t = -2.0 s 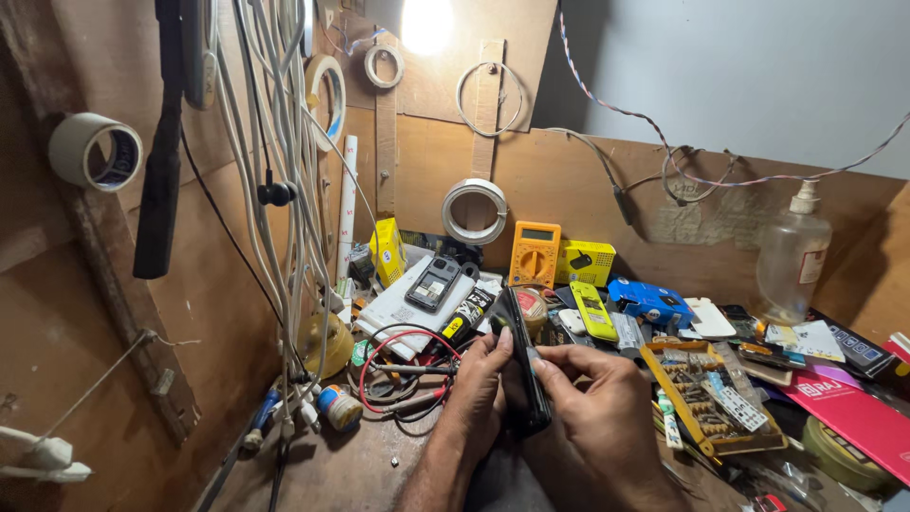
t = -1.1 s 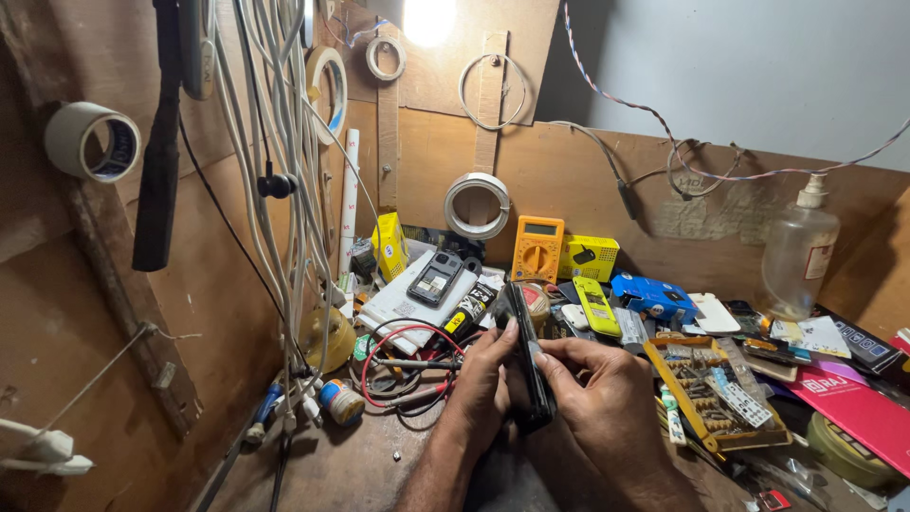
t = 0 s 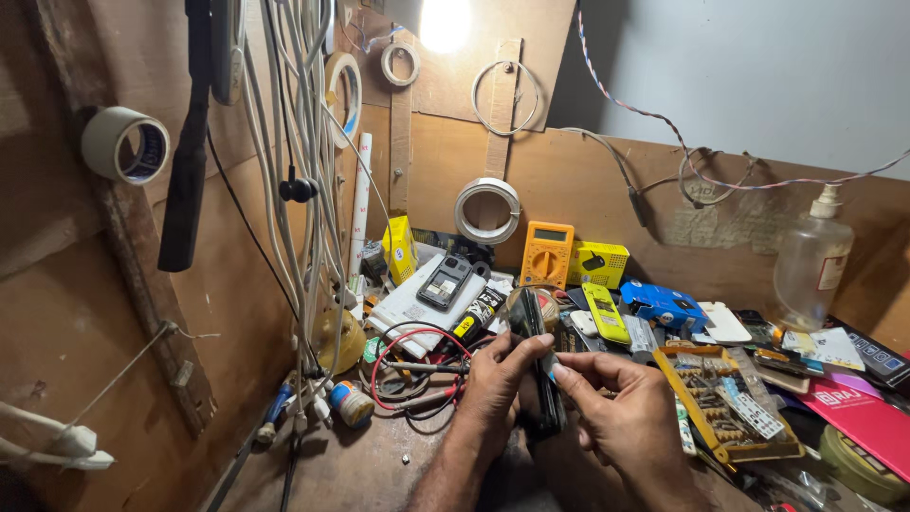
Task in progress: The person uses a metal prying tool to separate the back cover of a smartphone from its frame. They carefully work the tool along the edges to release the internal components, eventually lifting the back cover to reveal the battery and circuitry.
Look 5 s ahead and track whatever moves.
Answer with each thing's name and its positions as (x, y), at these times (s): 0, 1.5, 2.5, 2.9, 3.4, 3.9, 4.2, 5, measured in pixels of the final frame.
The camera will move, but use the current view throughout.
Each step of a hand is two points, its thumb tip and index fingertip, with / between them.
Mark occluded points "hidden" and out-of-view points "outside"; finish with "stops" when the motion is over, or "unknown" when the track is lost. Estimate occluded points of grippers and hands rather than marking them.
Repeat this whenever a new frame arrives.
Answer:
black smartphone: (536, 364) (530, 368) (515, 393) (564, 381) (564, 357) (510, 322) (502, 330) (509, 336)
flat metal prying tool with blue, white and yellow label: (553, 367) (624, 398) (611, 447) stops
left hand: (542, 341)/(542, 336) (548, 348)/(550, 340) (523, 400)/(533, 370) (541, 386)/(549, 358) (555, 363)/(555, 374) (504, 321)/(505, 308) (494, 321)/(509, 308) (519, 315)/(527, 310)
right hand: (557, 367)/(552, 365) (628, 390)/(634, 387) (599, 389)/(609, 389) (576, 388)/(580, 370) (601, 363)/(613, 360) (613, 395)/(618, 386) (603, 410)/(612, 398) (613, 373)/(611, 373)

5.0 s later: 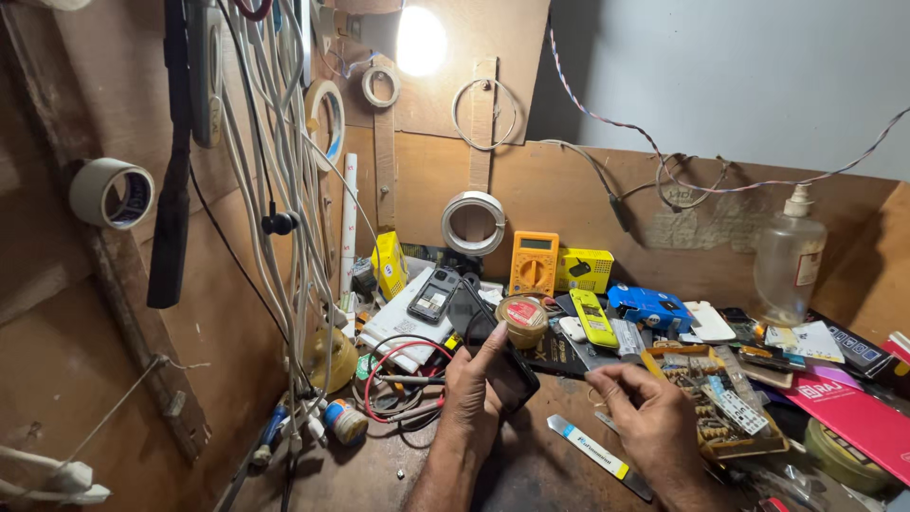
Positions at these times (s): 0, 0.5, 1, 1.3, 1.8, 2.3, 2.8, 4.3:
thin metal SIM ejector pin: (580, 375) (573, 396) (579, 401) (584, 405) (588, 373) (563, 366) (562, 367) (568, 361)
left hand: (500, 328)/(509, 322) (501, 329)/(511, 325) (509, 335)/(505, 327) (510, 343)/(500, 327) (520, 352)/(514, 340) (523, 354)/(516, 339) (523, 352)/(515, 335) (518, 356)/(502, 338)
right hand: (596, 379)/(595, 378) (583, 399)/(576, 386) (581, 400)/(588, 395) (590, 403)/(597, 398) (592, 383)/(597, 380) (569, 372)/(569, 372) (565, 372)/(569, 373) (571, 366)/(571, 362)

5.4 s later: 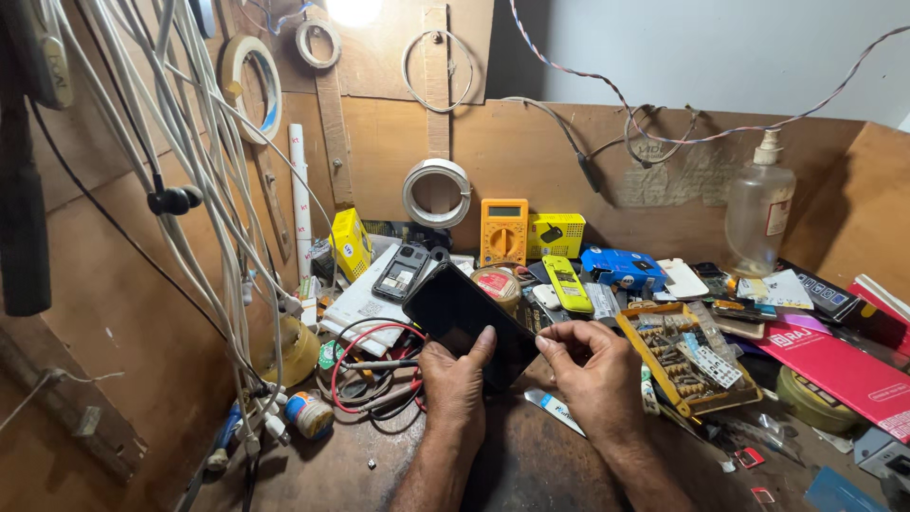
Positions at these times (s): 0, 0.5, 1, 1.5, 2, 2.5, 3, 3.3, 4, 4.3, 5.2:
black smartphone: (471, 326) (472, 326) (474, 325) (463, 325) (454, 326) (478, 330) (486, 333) (487, 337) (484, 335) (476, 340) (539, 335)
thin metal SIM ejector pin: (537, 336) (539, 336) (538, 335) (525, 331) (517, 333) (576, 362) (534, 349) (541, 349) (568, 357) hidden hidden
left hand: (493, 331)/(472, 307) (493, 331)/(470, 307) (495, 332)/(476, 309) (489, 331)/(469, 314) (486, 334)/(465, 322) (491, 331)/(462, 302) (497, 338)/(470, 304) (499, 338)/(474, 305) (489, 332)/(471, 300) (483, 313)/(480, 298) (514, 353)/(525, 319)
right hand: (542, 341)/(543, 338) (542, 342)/(544, 339) (543, 337)/(547, 337) (526, 335)/(532, 338) (518, 335)/(522, 338) (565, 383)/(584, 368) (539, 358)/(541, 366) (544, 357)/(547, 367) (579, 355)/(591, 369) (551, 352)/(561, 350) (557, 353)/(584, 302)

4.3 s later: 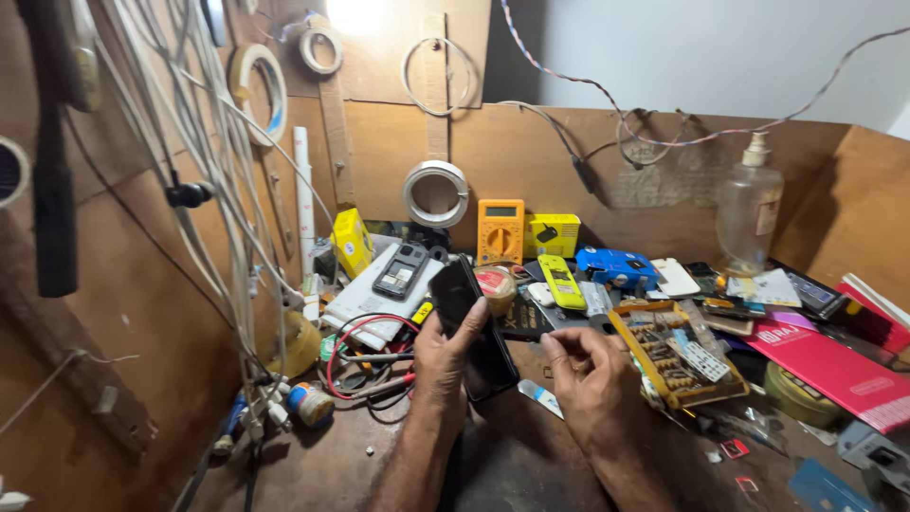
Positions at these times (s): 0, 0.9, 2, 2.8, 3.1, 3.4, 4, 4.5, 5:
black smartphone: (473, 331) (534, 326) (489, 327) (491, 326) (488, 327) (487, 329) (488, 330) (490, 334) (499, 336)
left hand: (481, 305)/(478, 292) (510, 344)/(521, 311) (494, 307)/(466, 289) (506, 338)/(481, 288) (500, 345)/(482, 289) (497, 345)/(495, 301) (493, 344)/(498, 306) (465, 313)/(498, 313) (469, 320)/(498, 305)
right hand: (546, 344)/(556, 342) (551, 343)/(577, 294) (532, 366)/(529, 330) (529, 378)/(537, 316) (527, 374)/(538, 317) (518, 370)/(516, 344) (524, 367)/(521, 345) (532, 367)/(528, 342) (551, 353)/(542, 333)

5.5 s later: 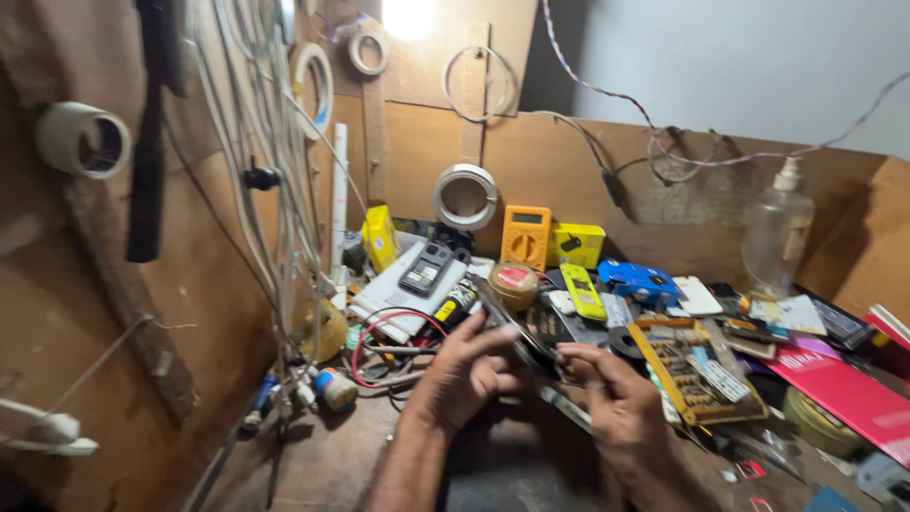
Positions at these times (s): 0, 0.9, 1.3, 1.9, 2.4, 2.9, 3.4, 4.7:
black smartphone: (522, 338) (536, 346) (536, 350) (537, 348) (545, 356) (543, 362) (539, 354) (528, 328)
left hand: (512, 333)/(520, 300) (544, 369)/(500, 294) (540, 364)/(499, 295) (538, 359)/(508, 294) (539, 354)/(527, 298) (532, 349)/(532, 307) (527, 349)/(524, 299) (530, 333)/(524, 300)
right hand: (581, 362)/(570, 343) (523, 300)/(528, 304) (514, 301)/(523, 301) (508, 297)/(519, 296) (510, 298)/(527, 288) (510, 300)/(522, 282) (504, 289)/(513, 288) (575, 364)/(571, 360)

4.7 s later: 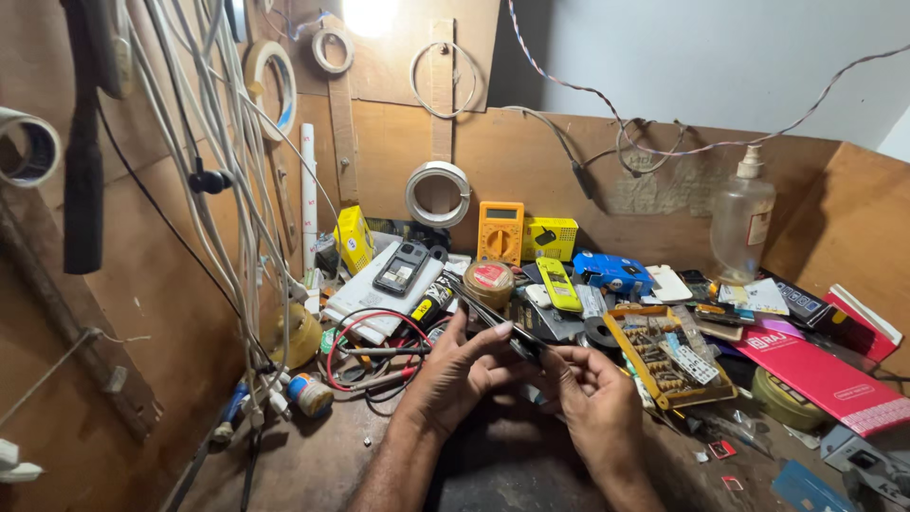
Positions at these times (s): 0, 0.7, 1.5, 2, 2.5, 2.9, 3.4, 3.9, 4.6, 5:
black smartphone: (500, 324) (513, 315) (499, 334) (493, 341) (496, 340) (499, 343) stops
flat metal prying tool with blue, white and yellow label: (537, 397) (537, 397) (537, 397) (537, 397) (555, 414) (522, 322) (501, 318) (498, 322) (495, 327) hidden
left hand: (501, 329)/(496, 296) (524, 337)/(494, 276) (508, 335)/(485, 301) (500, 339)/(472, 294) (505, 341)/(477, 293) (509, 341)/(488, 290) (513, 340)/(488, 292) (513, 346)/(494, 296) stops
right hand: (549, 358)/(545, 353) (581, 355)/(562, 338) (533, 400)/(550, 321) (543, 397)/(544, 366) (539, 400)/(553, 389) (527, 298)/(522, 300) (501, 295)/(502, 301) (495, 298)/(498, 306) (496, 299)/(500, 306) (499, 303)/(502, 299)

